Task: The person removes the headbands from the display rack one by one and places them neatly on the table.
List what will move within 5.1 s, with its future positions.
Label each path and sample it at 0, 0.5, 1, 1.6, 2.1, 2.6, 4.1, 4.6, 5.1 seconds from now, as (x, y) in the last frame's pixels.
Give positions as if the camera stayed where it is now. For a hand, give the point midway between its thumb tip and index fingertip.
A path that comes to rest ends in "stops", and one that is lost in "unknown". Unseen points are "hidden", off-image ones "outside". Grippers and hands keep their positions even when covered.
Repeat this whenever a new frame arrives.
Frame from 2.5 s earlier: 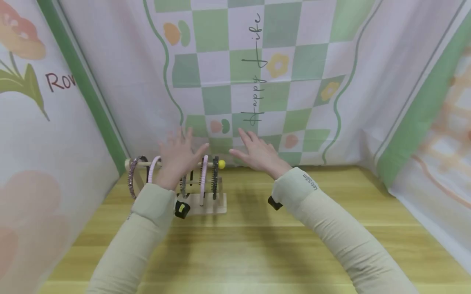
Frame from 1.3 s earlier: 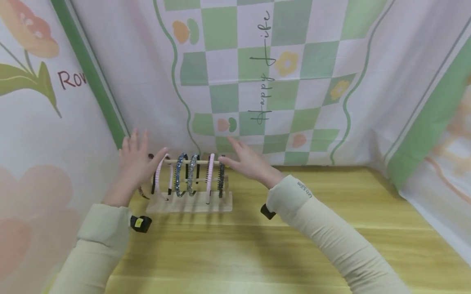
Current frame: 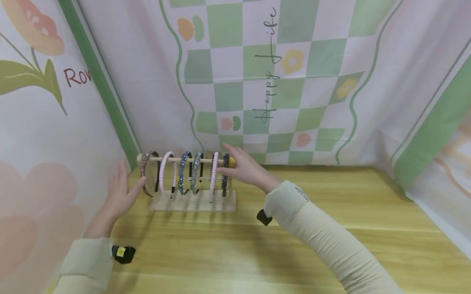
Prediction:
black toothed headband: (224, 175) (224, 175) (224, 175) (224, 175) (226, 174) (226, 172) (241, 157) (255, 156) (264, 165)
left hand: (142, 168) (150, 185) (160, 195) (170, 200) stops
right hand: (229, 155) (229, 160) (230, 162) (231, 163) (231, 163) (232, 161) (252, 142) (267, 142) (277, 152)

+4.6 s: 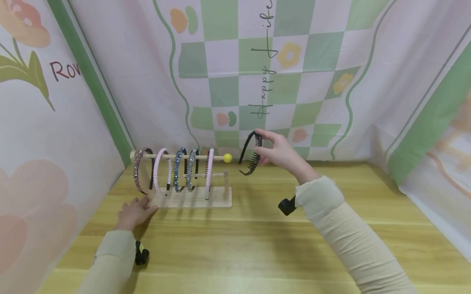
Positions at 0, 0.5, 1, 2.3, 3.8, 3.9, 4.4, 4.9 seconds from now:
black toothed headband: (252, 153) (260, 162) (260, 169) (259, 181) (256, 185) stops
right hand: (264, 139) (273, 149) (274, 158) (278, 184) (268, 196) (268, 196) (269, 183) (264, 161)

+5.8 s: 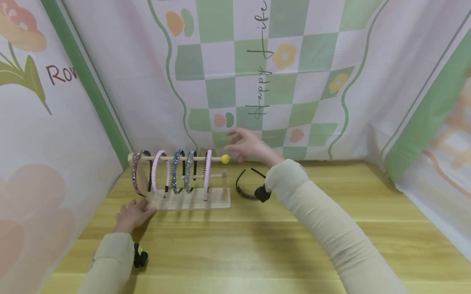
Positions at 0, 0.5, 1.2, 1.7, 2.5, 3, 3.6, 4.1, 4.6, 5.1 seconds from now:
pink toothed headband: (208, 174) (208, 174) (208, 174) (207, 174) (212, 169) (216, 162) (226, 151) (239, 145) (254, 146) (270, 148)
right hand: (235, 142) (223, 145) (213, 155) (212, 158) (218, 152) (222, 145) (236, 136) (253, 131) (268, 130) (288, 133)

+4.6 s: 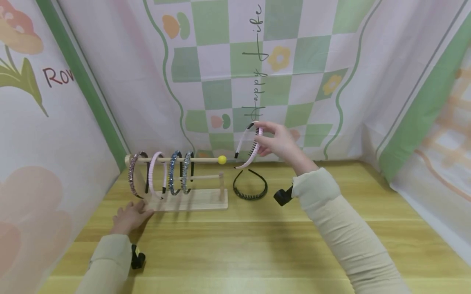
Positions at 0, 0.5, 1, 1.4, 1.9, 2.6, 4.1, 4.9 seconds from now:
pink toothed headband: (250, 146) (266, 148) (279, 154) (285, 157) (289, 166) (292, 174) (290, 184) (290, 185)
right hand: (264, 131) (284, 134) (297, 141) (306, 148) (311, 159) (313, 173) (301, 196) (304, 182)

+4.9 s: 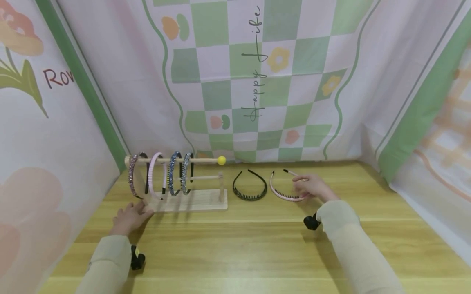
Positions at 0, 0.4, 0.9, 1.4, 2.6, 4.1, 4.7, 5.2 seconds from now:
right hand: (303, 182) (302, 172) (294, 157) (278, 145) (234, 139) (193, 157) (193, 160) (197, 156)

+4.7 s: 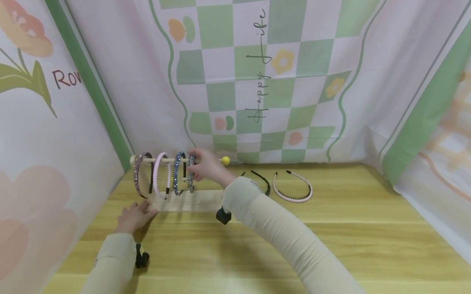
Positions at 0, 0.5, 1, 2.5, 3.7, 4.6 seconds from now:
silver rhinestone headband: (191, 172) (194, 169) (198, 166) (228, 152) (276, 144) (314, 144)
right hand: (197, 160) (200, 157) (206, 152) (243, 138) (298, 132) (341, 137)

